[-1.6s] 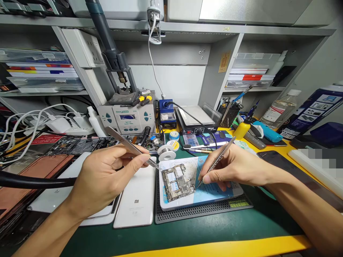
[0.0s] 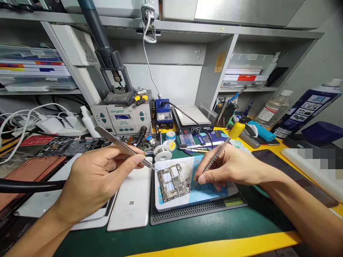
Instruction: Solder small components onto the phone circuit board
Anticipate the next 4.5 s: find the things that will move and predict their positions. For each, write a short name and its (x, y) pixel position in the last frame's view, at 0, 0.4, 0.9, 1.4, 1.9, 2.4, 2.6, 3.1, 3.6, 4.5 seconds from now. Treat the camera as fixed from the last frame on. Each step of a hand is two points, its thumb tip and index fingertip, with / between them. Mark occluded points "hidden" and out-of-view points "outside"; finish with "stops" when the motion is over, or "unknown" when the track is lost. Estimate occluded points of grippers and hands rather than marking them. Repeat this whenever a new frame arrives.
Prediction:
plain steel tweezers: (126, 148) (126, 148) (126, 148) (126, 148) (125, 148) (125, 148) (125, 148) (125, 148) (125, 148) (116, 147)
left hand: (143, 159)/(142, 156) (141, 159)/(142, 157) (141, 159)/(142, 157) (142, 158)/(143, 158) (142, 159)/(143, 157) (141, 159)/(142, 157) (141, 160)/(141, 158) (142, 159)/(143, 157) (141, 159)/(142, 157) (133, 159)/(135, 153)
right hand: (201, 184)/(198, 180) (200, 183)/(198, 181) (202, 183)/(200, 180) (200, 183)/(199, 181) (200, 184)/(199, 182) (200, 184)/(198, 182) (200, 186)/(197, 182) (198, 187)/(198, 184) (199, 189)/(197, 185) (199, 193)/(199, 186)

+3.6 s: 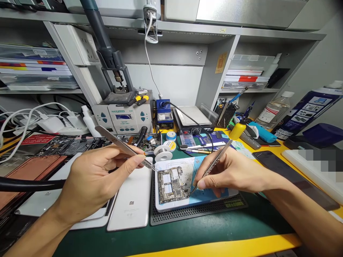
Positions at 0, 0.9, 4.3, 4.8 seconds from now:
plain steel tweezers: (125, 148) (117, 147) hidden hidden
steel tweezers with perforated handle: (212, 165) (212, 165) outside outside
left hand: (142, 159)/(143, 157) (133, 160)/(136, 153) unknown
right hand: (200, 190)/(198, 185) (200, 194)/(199, 187) (171, 230)/(162, 225) (172, 231)/(162, 226)

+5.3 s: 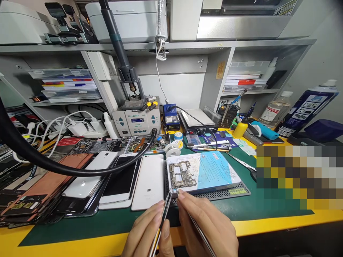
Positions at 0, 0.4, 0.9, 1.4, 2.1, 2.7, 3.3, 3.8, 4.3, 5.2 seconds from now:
plain steel tweezers: (160, 225) (161, 226) (158, 226) (158, 227) (157, 227) (133, 220) (157, 139) (163, 146) stops
steel tweezers with perforated handle: (199, 230) (197, 231) (211, 228) (212, 228) (211, 227) (247, 189) (211, 140) (210, 142) stops
left hand: (159, 218)/(162, 213) (160, 220)/(165, 215) (159, 220)/(162, 210) (159, 220)/(163, 212) (158, 222)/(160, 213) (146, 198)/(145, 188) (169, 143)/(167, 141) (176, 153)/(178, 149) stops
right hand: (184, 208)/(178, 200) (183, 207)/(176, 200) (186, 206)/(182, 198) (185, 205)/(179, 198) (185, 204)/(179, 197) (208, 176)/(205, 172) (197, 146)/(197, 151) (195, 150)/(197, 156) (193, 154)/(199, 160) (193, 152)/(198, 160)

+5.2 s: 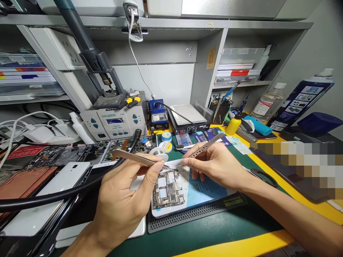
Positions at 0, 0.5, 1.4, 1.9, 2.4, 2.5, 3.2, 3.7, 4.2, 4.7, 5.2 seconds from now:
plain steel tweezers: (140, 159) (141, 158) (142, 153) (142, 153) (142, 153) (142, 153) (147, 158) (146, 156) (148, 160) stops
steel tweezers with perforated handle: (203, 148) (203, 149) (203, 149) (203, 149) (204, 149) (207, 153) (211, 189) stops
right hand: (179, 160)/(187, 169) (180, 161)/(187, 169) (180, 163)/(186, 168) (180, 162)/(186, 168) (183, 161)/(186, 167) (186, 163)/(185, 166) (188, 180)/(182, 180) (189, 180)/(183, 182) (189, 179)/(180, 179) stops

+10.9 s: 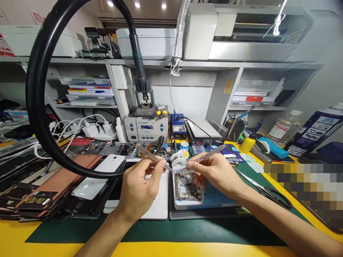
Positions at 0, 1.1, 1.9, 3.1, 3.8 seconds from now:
steel tweezers with perforated handle: (205, 156) (201, 161) stops
right hand: (186, 163)/(190, 172) (182, 166)/(182, 171) stops

